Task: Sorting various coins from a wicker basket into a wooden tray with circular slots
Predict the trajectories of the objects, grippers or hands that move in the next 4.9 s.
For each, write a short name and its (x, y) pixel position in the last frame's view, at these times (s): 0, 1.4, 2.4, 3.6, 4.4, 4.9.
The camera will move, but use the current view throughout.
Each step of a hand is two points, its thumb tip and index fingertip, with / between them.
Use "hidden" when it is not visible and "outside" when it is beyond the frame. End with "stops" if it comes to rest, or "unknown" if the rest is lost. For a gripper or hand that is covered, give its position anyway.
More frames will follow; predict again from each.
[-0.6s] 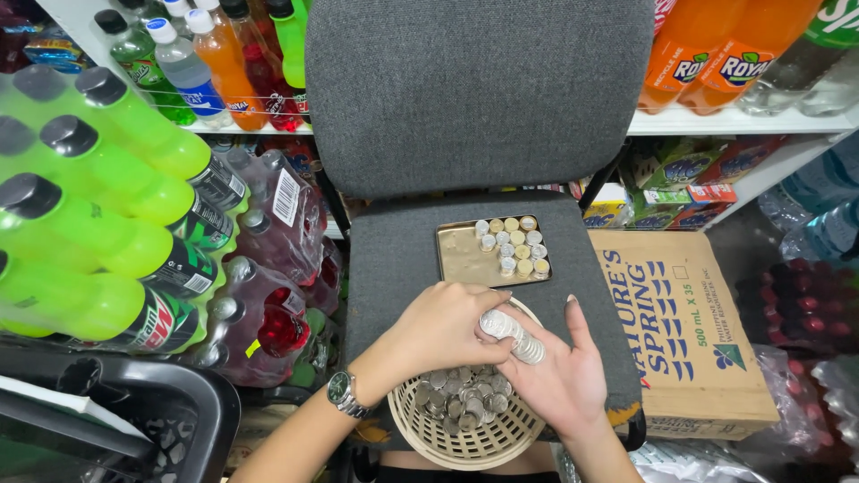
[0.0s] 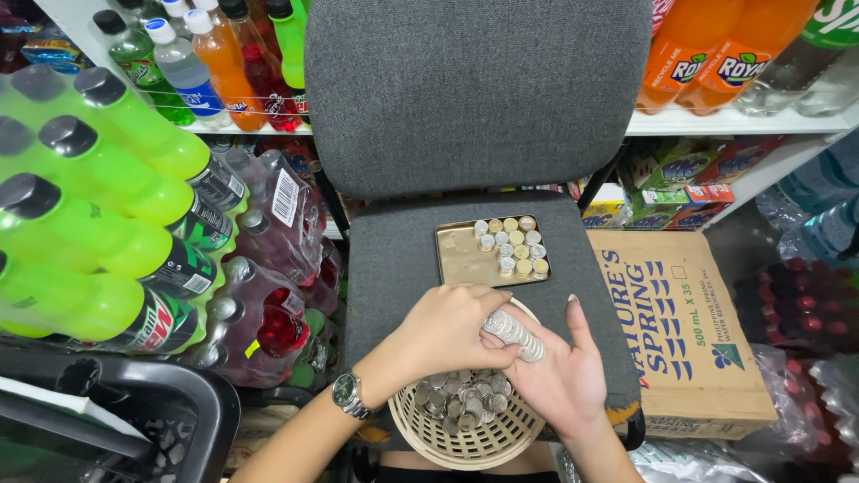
stack of silver coins: (514, 335) (516, 345) (469, 261) (472, 266) (488, 255) (488, 253)
left hand: (511, 353)/(504, 301) (520, 361)/(512, 323) (448, 242)/(450, 227) (460, 277)/(452, 260) (483, 268)/(476, 263) (491, 270)/(476, 263)
right hand: (570, 299)/(490, 295) (526, 331)/(494, 317) (467, 268)/(467, 264) (519, 220)/(513, 203) (532, 246)/(531, 233) (530, 248)/(529, 233)

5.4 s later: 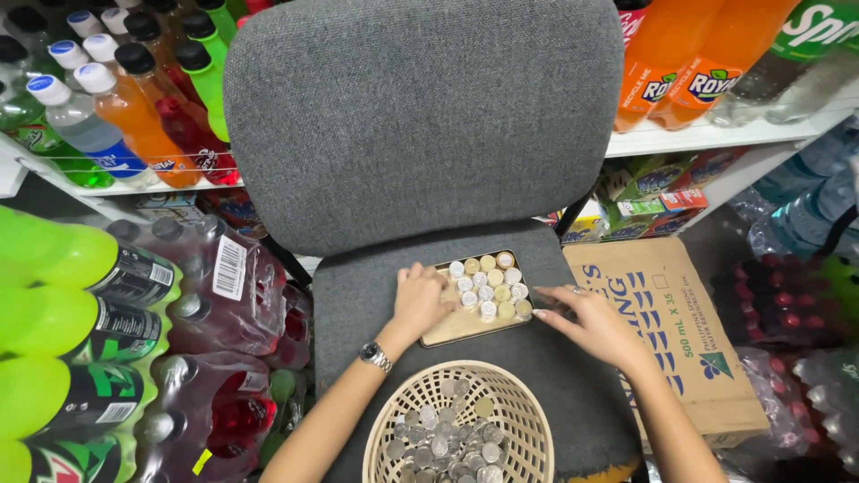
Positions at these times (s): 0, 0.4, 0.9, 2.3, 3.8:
left hand: (456, 310)/(445, 294) (453, 302)/(444, 281) (424, 294)/(430, 280) outside outside
right hand: (538, 313)/(537, 292) (564, 353)/(558, 326) (558, 443)/(549, 423) (448, 469)/(431, 435) outside

